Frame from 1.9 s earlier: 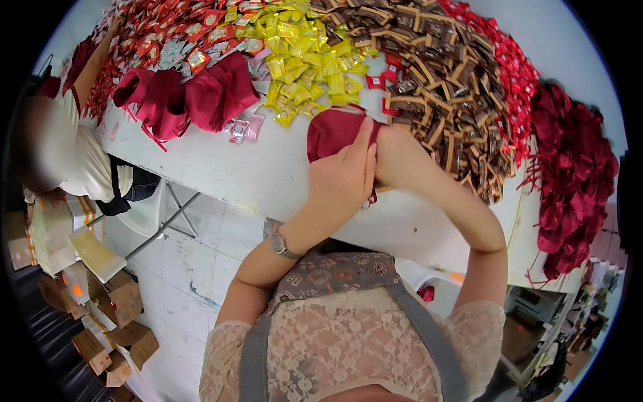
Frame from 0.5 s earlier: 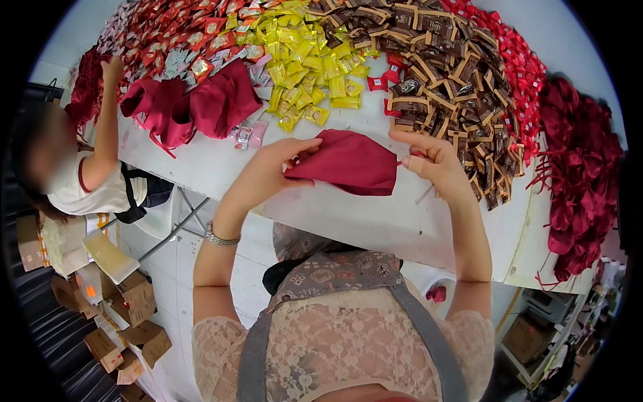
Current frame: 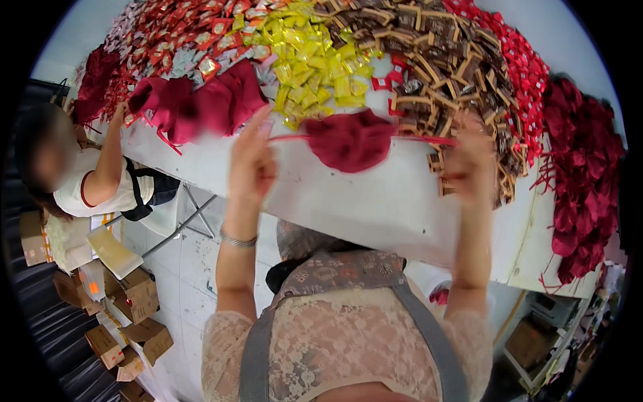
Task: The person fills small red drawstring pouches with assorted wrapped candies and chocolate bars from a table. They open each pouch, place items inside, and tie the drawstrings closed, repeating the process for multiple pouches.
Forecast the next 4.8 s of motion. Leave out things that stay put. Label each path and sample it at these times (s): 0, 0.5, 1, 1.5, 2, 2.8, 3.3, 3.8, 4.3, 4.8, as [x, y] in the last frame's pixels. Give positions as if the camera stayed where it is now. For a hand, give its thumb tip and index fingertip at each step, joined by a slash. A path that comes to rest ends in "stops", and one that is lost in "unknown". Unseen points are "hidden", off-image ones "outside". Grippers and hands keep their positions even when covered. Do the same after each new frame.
red drawstring pouch: [348, 141] [474, 125] hidden hidden hidden hidden hidden hidden hidden hidden
red drawstring pouch: [229, 98] [230, 88] [319, 148] [308, 163] [325, 152] [320, 141] [319, 145] [339, 165] [317, 150] [325, 144]
handful of wrapped candies: hidden hidden hidden [394, 86] [360, 71] outside [366, 125] [373, 247] [364, 165] hidden
left hand: [291, 144]/[290, 117] [258, 80]/[239, 80] [243, 149]/[260, 152] [268, 153]/[278, 159] [293, 144]/[301, 148] [311, 156]/[307, 157] [356, 150]/[352, 138] [319, 150]/[315, 128] [342, 174]/[329, 137] [313, 175]/[278, 132]
right hand: [459, 130]/[452, 112] [462, 162]/[452, 130] [414, 101]/[409, 88] [399, 97]/[403, 88] [348, 82]/[364, 69] outside [355, 142]/[354, 128] [381, 253]/[376, 241] [331, 164]/[323, 149] [379, 174]/[382, 103]

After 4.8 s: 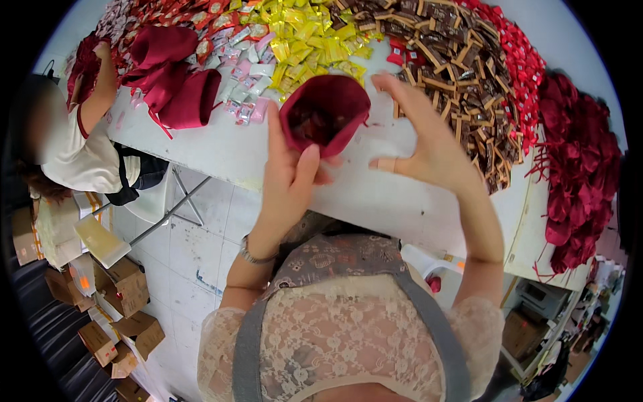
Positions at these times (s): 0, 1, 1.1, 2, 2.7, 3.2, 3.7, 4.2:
red drawstring pouch: [323, 116] [390, 170] [380, 173] hidden hidden hidden hidden hidden
red drawstring pouch: [191, 99] [191, 99] [191, 99] [318, 139] [321, 147] [321, 138] [340, 123] [338, 112]
handful of wrapped candies: hidden hidden hidden [408, 92] [369, 4] outside hidden hidden
left hand: [310, 150]/[273, 106] [280, 146]/[267, 136] [242, 103]/[213, 82] [289, 128]/[292, 124] [295, 136]/[296, 132] [301, 129]/[308, 117] [386, 131]/[379, 86] [324, 149]/[300, 108]
right hand: [379, 149]/[383, 76] [445, 176]/[448, 130] [371, 187]/[386, 176] [405, 92]/[405, 77] [355, 13]/[366, 9] outside [353, 124]/[343, 123] [391, 144]/[406, 73]

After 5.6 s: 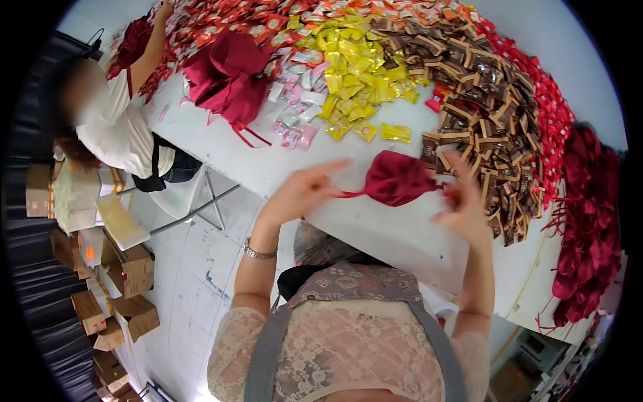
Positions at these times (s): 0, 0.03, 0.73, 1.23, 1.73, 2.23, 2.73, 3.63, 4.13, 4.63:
red drawstring pouch: [239, 100] [239, 100] [388, 182] [381, 197] [339, 146] [346, 142] [401, 146] [396, 190] [385, 187] [376, 238]
handful of wrapped candies: hidden hidden [386, 126] [440, 93] [412, 62] outside hidden hidden hidden hidden
left hand: [321, 172]/[325, 150] [334, 177]/[336, 153] [377, 170]/[383, 146] [356, 178]/[358, 161] [324, 168]/[319, 160] [340, 175]/[336, 149] [406, 161]/[383, 106] [359, 168]/[370, 147] [327, 167]/[322, 189] [204, 122]/[176, 122]
right hand: [429, 195]/[432, 187] [407, 203]/[410, 191] [395, 131]/[387, 112] [429, 104]/[433, 96] [401, 71]/[399, 56] outside [401, 166]/[397, 146] [417, 190]/[424, 171] [433, 184]/[439, 199] [378, 239]/[378, 213]

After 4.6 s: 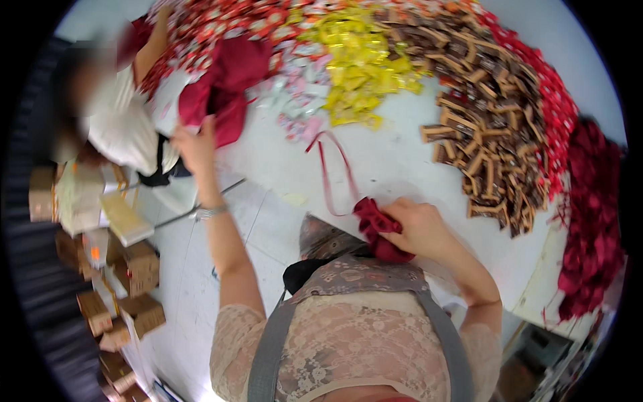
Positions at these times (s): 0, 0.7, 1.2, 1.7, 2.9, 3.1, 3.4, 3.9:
red drawstring pouch: hidden [228, 71] [302, 57] [340, 61] [360, 159] [372, 154] [348, 142] [343, 144]
red drawstring pouch: [241, 62] [232, 59] [282, 59] [312, 50] [292, 66] stops
red drawstring pouch: [201, 103] [217, 127] [266, 102] [265, 109] stops
red drawstring pouch: [227, 119] [256, 166] [275, 157] [264, 155] stops
handful of wrapped candies: hidden hidden hidden hidden [456, 132] [453, 113] outside [439, 57]
left hand: [209, 119]/[180, 120] [207, 156]/[224, 149] [246, 103]/[239, 93] [331, 87]/[316, 67] [381, 162]/[363, 166] [368, 139]/[367, 141] [324, 116]/[344, 113] [323, 116]/[343, 115]
right hand: [385, 234]/[385, 209] [243, 91]/[233, 67] [320, 64]/[322, 59] [362, 28]/[337, 43] [461, 130]/[458, 113] [454, 116]/[452, 95] [413, 1]/outside [430, 58]/[436, 59]

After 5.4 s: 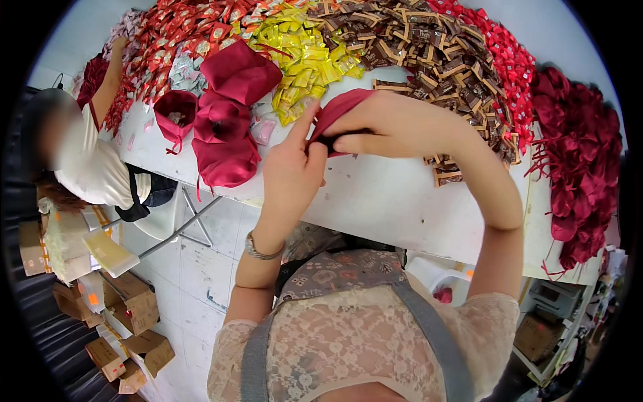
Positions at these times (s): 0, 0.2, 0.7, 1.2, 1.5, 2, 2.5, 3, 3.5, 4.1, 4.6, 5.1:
red drawstring pouch: [342, 116] [366, 146] [356, 153] [355, 189] [444, 134] hidden hidden hidden hidden hidden hidden hidden
red drawstring pouch: [240, 73] [240, 73] [240, 73] [240, 73] [240, 73] [240, 84] [314, 134] [337, 160] [329, 133] [364, 159] [353, 134] [347, 140]
handful of wrapped candies: hidden hidden hidden hidden hidden hidden [366, 14] outside outside [362, 143] hidden hidden
left hand: [316, 146]/[311, 107] [331, 143]/[335, 109] [315, 151]/[313, 136] [283, 179]/[290, 161] [211, 65]/[201, 53] [213, 70]/[203, 72] [313, 166]/[324, 148] [338, 170]/[353, 160] [304, 123]/[307, 95] [355, 126]/[350, 118] [323, 133]/[320, 122] [329, 172]/[327, 127]
right hand: [350, 162]/[339, 142] [393, 153]/[418, 106] [397, 153]/[397, 137] [440, 177]/[435, 155] [475, 129]/[480, 113] [355, 101]/[346, 91] [355, 14]/[357, 20] outside [445, 2]/[453, 4] [363, 153]/[369, 146] [345, 153]/[353, 143] [372, 122]/[360, 111]

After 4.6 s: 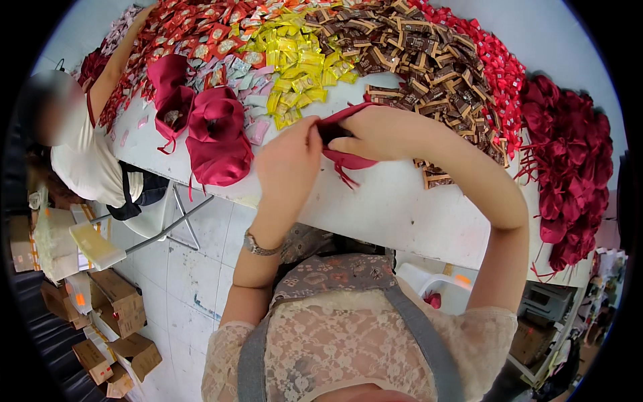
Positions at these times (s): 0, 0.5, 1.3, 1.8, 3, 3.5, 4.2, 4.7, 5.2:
red drawstring pouch: [347, 136] [341, 140] [380, 158] hidden hidden hidden hidden hidden hidden
red drawstring pouch: [216, 114] [216, 114] [216, 114] [211, 111] [321, 178] [313, 177] [325, 128] [339, 120] [330, 135]
handful of wrapped candies: hidden hidden hidden hidden outside [448, 15] hidden hidden hidden
left hand: [318, 133]/[316, 122] [322, 172]/[322, 129] [269, 159]/[270, 148] [184, 111]/[186, 97] [295, 158]/[300, 145] [290, 154]/[292, 145] [357, 129]/[348, 110] [341, 152]/[318, 114] [299, 130]/[297, 103]
right hand: [339, 154]/[347, 145] [365, 125]/[355, 115] [471, 134]/[472, 140] [556, 143]/[554, 132] outside [437, 17]/[445, 15] [355, 156]/[358, 146] [353, 136]/[352, 131] [364, 140]/[359, 102]

